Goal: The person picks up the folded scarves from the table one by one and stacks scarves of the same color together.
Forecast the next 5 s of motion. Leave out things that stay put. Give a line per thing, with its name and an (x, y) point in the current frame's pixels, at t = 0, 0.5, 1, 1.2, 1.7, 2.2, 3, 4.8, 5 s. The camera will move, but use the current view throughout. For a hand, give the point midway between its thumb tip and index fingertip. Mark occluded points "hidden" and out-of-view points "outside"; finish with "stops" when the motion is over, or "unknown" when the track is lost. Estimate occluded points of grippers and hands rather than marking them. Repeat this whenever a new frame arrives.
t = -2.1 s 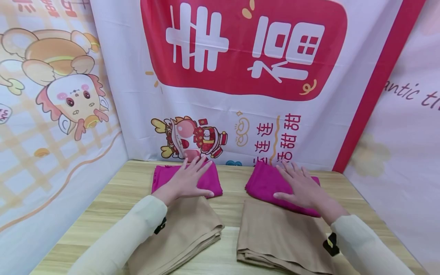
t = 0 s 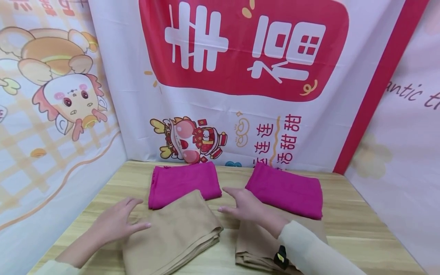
left hand: (145, 211) (125, 220) (125, 232) (125, 233) (123, 234) (126, 230) (133, 237) (134, 228) (135, 224)
right hand: (217, 198) (208, 203) (204, 208) (204, 210) (203, 211) (203, 214) (201, 214) (197, 210) (198, 206)

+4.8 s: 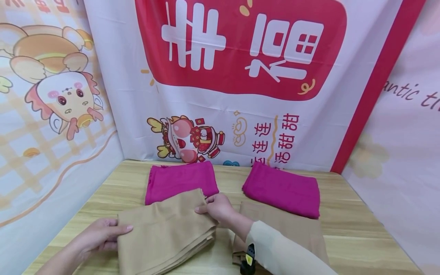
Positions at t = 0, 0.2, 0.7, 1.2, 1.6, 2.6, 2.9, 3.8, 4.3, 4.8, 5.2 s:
folded tan scarf: (166, 231) (167, 228) (170, 225) (173, 223) (173, 222) (176, 228) (175, 229) (176, 233) stops
left hand: (130, 228) (131, 224) (134, 214) (138, 207) (139, 204) (146, 207) (147, 209) (146, 215) stops
right hand: (194, 210) (195, 206) (200, 205) (204, 208) (205, 211) (212, 223) (211, 224) (212, 229) stops

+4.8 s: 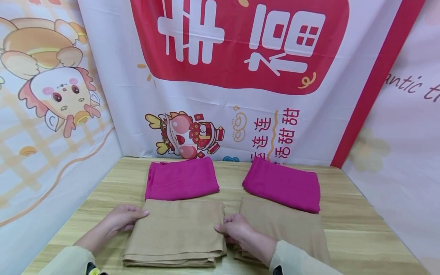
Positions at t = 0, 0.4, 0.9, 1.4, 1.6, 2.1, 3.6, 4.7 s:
left hand: (146, 215) (145, 214) (143, 213) (139, 209) (137, 206) (144, 197) (230, 204) (241, 210)
right hand: (215, 225) (214, 226) (215, 224) (221, 223) (225, 221) (234, 211) (315, 210) (321, 223)

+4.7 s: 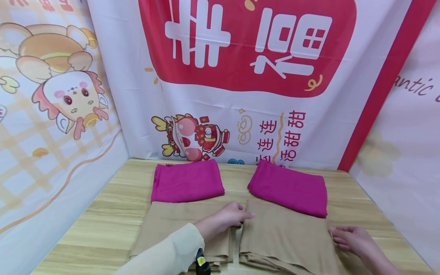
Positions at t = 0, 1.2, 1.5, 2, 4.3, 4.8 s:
folded tan scarf: (287, 238) (287, 238) (288, 237) (288, 238) (295, 238) (297, 234)
left hand: (246, 213) (249, 214) (251, 216) (252, 216) (255, 217) (256, 211)
right hand: (329, 228) (320, 234) (320, 235) unknown

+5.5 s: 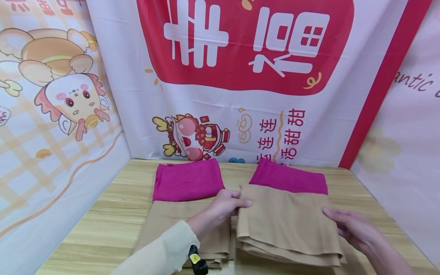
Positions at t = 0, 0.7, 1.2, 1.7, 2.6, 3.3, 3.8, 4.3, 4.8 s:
folded tan scarf: (288, 223) (265, 217) (248, 213) (226, 213) (196, 213) (183, 218) (183, 222) stops
left hand: (248, 201) (227, 196) (210, 193) (191, 196) (163, 196) (153, 202) (153, 205) (153, 208) (153, 212)
right hand: (319, 212) (298, 202) (279, 197) (259, 196) (232, 198) (219, 206) (218, 209) (219, 211) (220, 213)

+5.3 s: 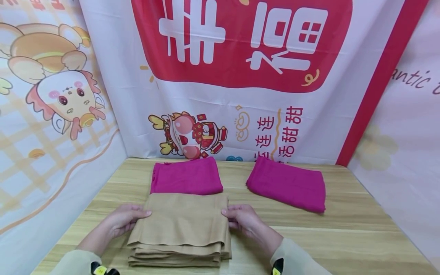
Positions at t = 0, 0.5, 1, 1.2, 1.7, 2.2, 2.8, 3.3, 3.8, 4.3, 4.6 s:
left hand: (150, 214) (150, 213) (148, 212) (146, 210) (140, 200) (159, 187) (214, 183) (240, 175) (246, 169) (246, 166) (247, 171)
right hand: (218, 211) (218, 211) (219, 211) (221, 211) (227, 210) (238, 205) (266, 196) (294, 184) (312, 181) (323, 181) (322, 186)

